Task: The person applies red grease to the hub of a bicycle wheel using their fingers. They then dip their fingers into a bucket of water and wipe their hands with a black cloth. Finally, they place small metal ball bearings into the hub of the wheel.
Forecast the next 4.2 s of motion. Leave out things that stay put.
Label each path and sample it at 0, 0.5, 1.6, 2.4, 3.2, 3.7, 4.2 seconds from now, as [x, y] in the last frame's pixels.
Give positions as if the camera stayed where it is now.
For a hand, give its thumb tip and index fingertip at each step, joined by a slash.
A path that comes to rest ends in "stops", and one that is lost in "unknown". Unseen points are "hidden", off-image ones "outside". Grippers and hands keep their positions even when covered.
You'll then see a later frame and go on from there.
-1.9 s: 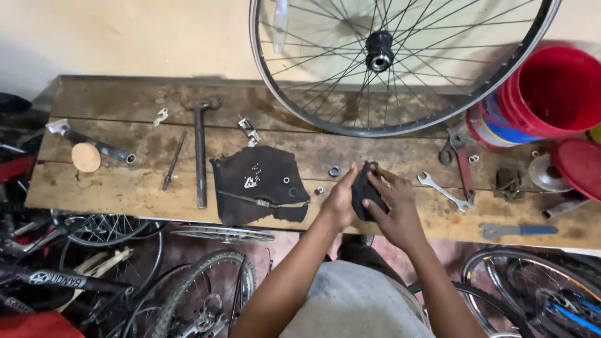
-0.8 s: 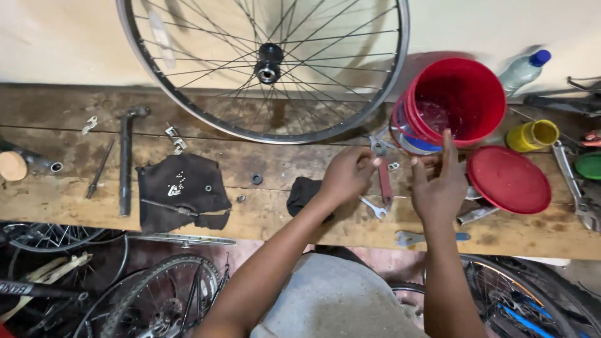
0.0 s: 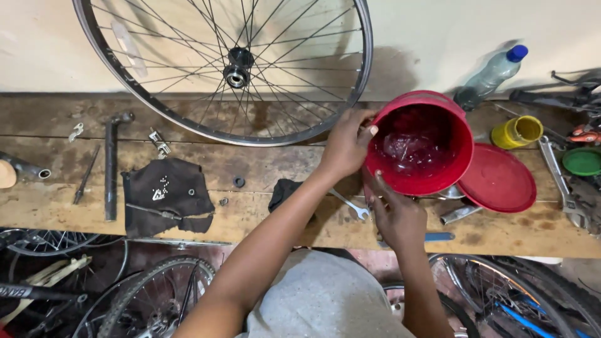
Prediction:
red grease bucket: [419, 144] [410, 152] [416, 155] [421, 133] [418, 112] stops
bicycle wheel without tire: [239, 65] [239, 65] [239, 65] [239, 65] [239, 65] [239, 65] [252, 64]
left hand: [376, 129]/[375, 113] [363, 147]/[366, 129] [372, 155]/[375, 137] [372, 135]/[371, 119] [366, 133]/[372, 113] [152, 64]/[156, 54] [92, 32]/[71, 19]
right hand: [376, 199]/[378, 176] [379, 205]/[398, 176] [390, 166]/[386, 170] [399, 172]/[394, 153] [414, 173]/[408, 159] [350, 169]/[348, 151] [246, 141]/[263, 105]

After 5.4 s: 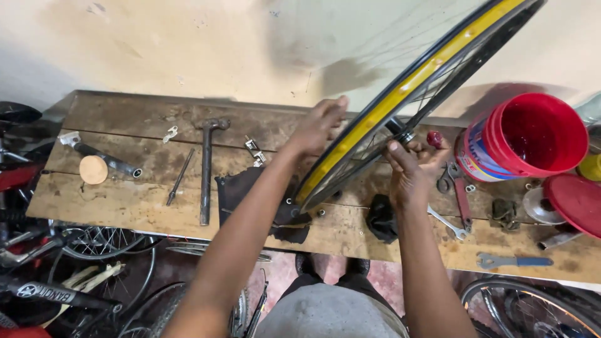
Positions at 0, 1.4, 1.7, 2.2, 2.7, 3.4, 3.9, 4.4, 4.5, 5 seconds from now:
bicycle wheel without tire: [396, 127] [323, 148] [325, 149] [324, 146] [330, 146] [352, 157] [357, 162] [346, 164] [345, 164] [332, 162]
left hand: [350, 103]/[346, 105] [293, 144]/[303, 129] [289, 142]/[300, 123] [294, 146]/[299, 127] [316, 163]/[311, 141] [327, 183]/[335, 152] [325, 141]/[338, 150] [319, 142]/[326, 143] [312, 139]/[315, 142] [296, 132]/[334, 137]
right hand: [390, 140]/[433, 136] [314, 216]/[329, 167] [309, 218]/[322, 169] [318, 216]/[348, 165] [307, 202]/[366, 160] [347, 203]/[414, 171] [349, 208]/[415, 175] [347, 204]/[401, 170] [344, 201]/[393, 166] [345, 212]/[348, 182]

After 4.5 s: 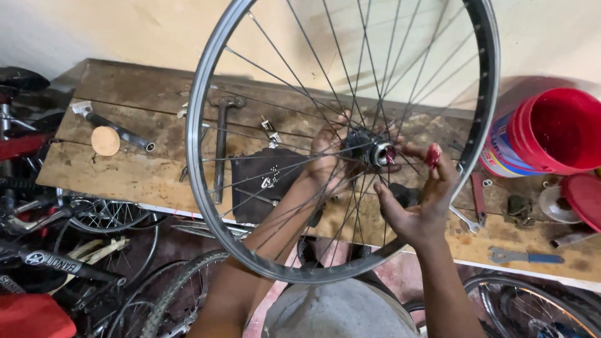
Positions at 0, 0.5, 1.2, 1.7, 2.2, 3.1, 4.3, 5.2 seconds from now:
bicycle wheel without tire: [366, 148] [354, 147] [349, 155] [367, 139] [372, 141] [361, 134] [357, 134] [343, 137]
left hand: [342, 118]/[346, 121] [330, 109]/[369, 117] [321, 111]/[360, 114] [341, 99]/[371, 97] [348, 113]/[362, 88] [335, 107]/[369, 100] [328, 108]/[358, 97] [319, 119]/[336, 99]
right hand: [377, 182]/[437, 147] [381, 193]/[387, 162] [384, 211]/[376, 180] [361, 176]/[436, 141] [366, 177]/[436, 135] [357, 194]/[396, 135] [365, 187]/[394, 146] [384, 186]/[385, 146]

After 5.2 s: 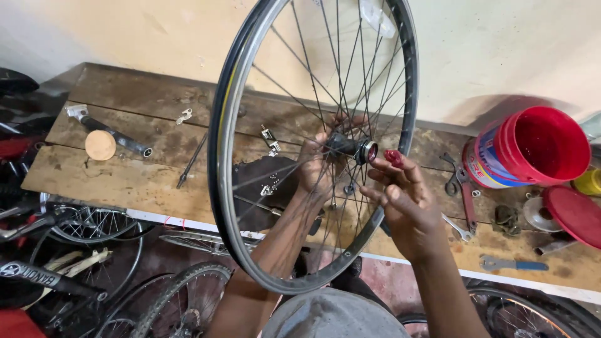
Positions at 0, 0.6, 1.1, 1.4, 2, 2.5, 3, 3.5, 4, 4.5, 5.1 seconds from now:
bicycle wheel without tire: [348, 146] [350, 157] [351, 156] [361, 153] [347, 146] [345, 145] [341, 146] [337, 146] [335, 146] [343, 145] [402, 132]
left hand: [326, 129]/[342, 111] [325, 125]/[340, 113] [337, 127]/[350, 129] [337, 118]/[359, 126] [320, 122]/[350, 109] [312, 130]/[323, 126] [311, 125]/[338, 108] [303, 129]/[331, 108] [304, 130]/[325, 110] [322, 130]/[333, 119] [394, 122]/[365, 124]
right hand: [391, 192]/[389, 156] [344, 193]/[400, 158] [349, 191]/[397, 149] [368, 183]/[410, 143] [367, 181]/[376, 155] [359, 189]/[364, 163] [367, 190]/[379, 161] [354, 192]/[360, 163] [362, 205]/[364, 172] [410, 212]/[413, 175] [579, 205]/[594, 177]

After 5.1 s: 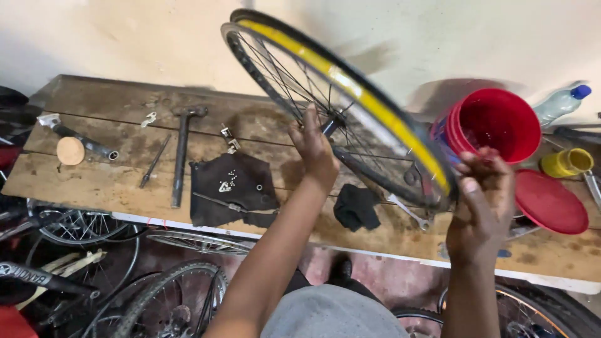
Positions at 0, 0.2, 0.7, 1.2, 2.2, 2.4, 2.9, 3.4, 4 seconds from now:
red grease bucket: [488, 130] [488, 130] [488, 130] [488, 130] [482, 146] stops
bicycle wheel without tire: [333, 122] [350, 102] [361, 81] [364, 76] stops
left hand: [310, 112]/[296, 117] [334, 85]/[325, 107] [365, 67]/[341, 83] [368, 97]/[327, 100] [457, 166]/[439, 160] [453, 177]/[434, 169] [453, 173]/[434, 169] [456, 172]/[436, 167] [459, 176]/[437, 170]
right hand: [471, 185]/[489, 156] [520, 179]/[556, 154] [507, 168]/[535, 145] [501, 180]/[526, 159] [485, 210]/[522, 176] [466, 216]/[498, 181] [453, 223]/[474, 197] [467, 226]/[485, 202] [444, 224]/[474, 190]

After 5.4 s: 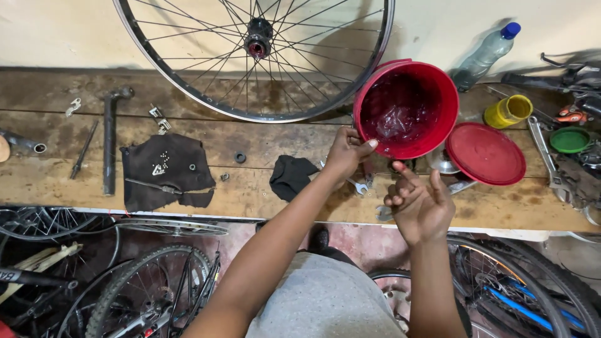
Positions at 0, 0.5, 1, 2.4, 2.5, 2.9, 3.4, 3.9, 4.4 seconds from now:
red grease bucket: [407, 109] [409, 103] [412, 104] [416, 93] [416, 92] [415, 96] [417, 105] [426, 95] [419, 88]
left hand: [375, 141]/[359, 135] [384, 134]/[366, 131] [384, 134]/[367, 130] [388, 119]/[372, 120] [388, 119]/[372, 121] [387, 121]/[369, 117] [385, 133]/[369, 128] [395, 111]/[379, 111] [379, 115]/[375, 113]
right hand: [441, 172]/[398, 162] [379, 183]/[415, 150] [399, 182]/[421, 147] [380, 165]/[424, 124] [378, 161]/[418, 121] [374, 186]/[385, 160] [434, 157]/[394, 148] [443, 180]/[404, 171] [445, 174]/[400, 158]

